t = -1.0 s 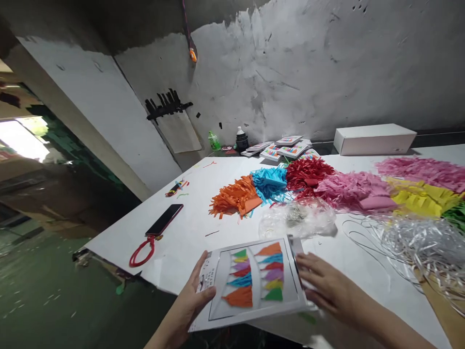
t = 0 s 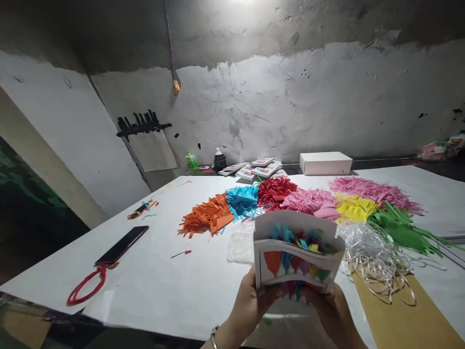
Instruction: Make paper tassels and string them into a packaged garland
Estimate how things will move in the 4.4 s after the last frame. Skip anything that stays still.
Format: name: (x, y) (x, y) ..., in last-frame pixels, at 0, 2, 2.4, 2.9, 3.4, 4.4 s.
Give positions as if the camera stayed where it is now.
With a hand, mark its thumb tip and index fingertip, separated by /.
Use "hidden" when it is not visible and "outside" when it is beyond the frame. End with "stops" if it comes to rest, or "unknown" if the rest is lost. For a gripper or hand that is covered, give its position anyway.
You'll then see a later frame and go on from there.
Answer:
printed tassel garland box: (294, 264) (288, 342) outside (294, 342) (296, 340) (295, 290)
bunch of multicolored tassels: (296, 240) (279, 297) (284, 298) (298, 293) hidden hidden
left hand: (283, 295)/(279, 272) (249, 318)/(246, 286) (254, 306)/(258, 288) (262, 285)/(264, 290) (278, 285)/(277, 273) (280, 246)/(274, 254)

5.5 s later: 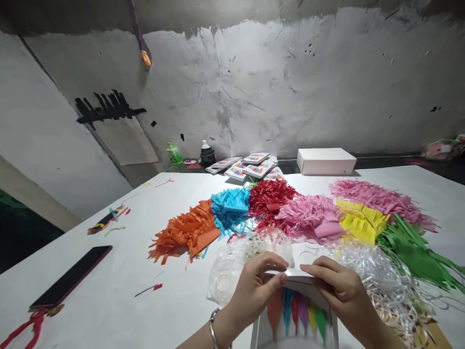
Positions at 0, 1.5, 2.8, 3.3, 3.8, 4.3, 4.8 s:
printed tassel garland box: (294, 325) (301, 332) outside (289, 321) (295, 325) (303, 319) (316, 346)
left hand: (288, 274)/(287, 271) (289, 282)/(277, 246) (289, 290)/(297, 286) (289, 251)/(288, 257) (289, 249)/(288, 247) (289, 246)/(287, 242) (305, 277)/(311, 273)
right hand: (315, 277)/(297, 269) (303, 291)/(287, 291) (315, 300)/(308, 290) (286, 320)/(296, 277) outside/(281, 292) (278, 303)/(287, 269) (343, 286)/(346, 271)

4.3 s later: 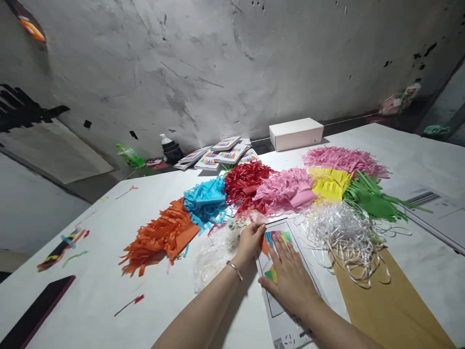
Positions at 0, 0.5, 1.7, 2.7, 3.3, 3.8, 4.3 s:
printed tassel garland box: (287, 281) (290, 305) (261, 288) stops
tan sticker backing sheet: (385, 301) (385, 301) (378, 307) (337, 302) stops
clear sealing sticker: hidden hidden hidden hidden (367, 301) (371, 314) (375, 324)
left hand: (266, 224)/(266, 221) (269, 252)/(276, 246) (373, 324)/(373, 339) (355, 315)/(357, 320) (357, 318)/(361, 319) (359, 317)/(363, 322) outside
right hand: (260, 278)/(267, 245) (306, 249)/(310, 234) outside/(381, 343) (395, 332)/(390, 320) (374, 324)/(364, 323) (374, 331)/(371, 339) (383, 340)/(383, 330)

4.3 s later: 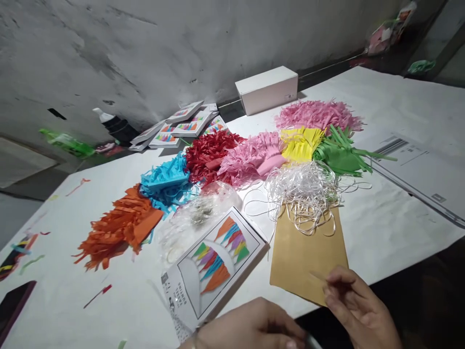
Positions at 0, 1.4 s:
printed tassel garland box: (216, 265) (162, 328)
left hand: (302, 343)/(310, 342) (156, 280)/(160, 279)
right hand: (325, 292)/(327, 282) (244, 259)/(248, 248)

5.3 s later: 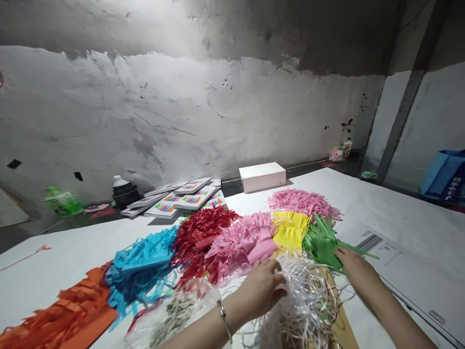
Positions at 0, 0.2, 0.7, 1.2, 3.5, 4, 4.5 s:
stack of green fringed paper: (322, 244) (322, 241) (320, 240) (321, 235) outside outside outside
left hand: (288, 295)/(288, 292) (324, 282)/(326, 269) (306, 256)/(305, 248) (324, 266)/(322, 259) outside outside unknown

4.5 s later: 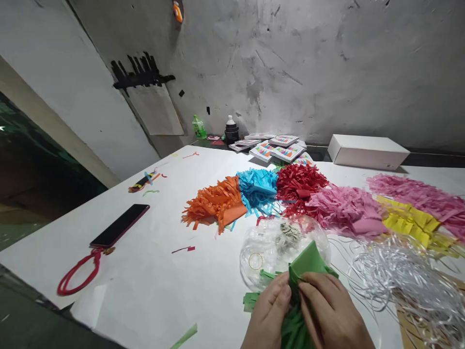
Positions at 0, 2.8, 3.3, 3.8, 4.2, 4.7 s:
stack of green fringed paper: (304, 291) (428, 245) (461, 194) outside stops

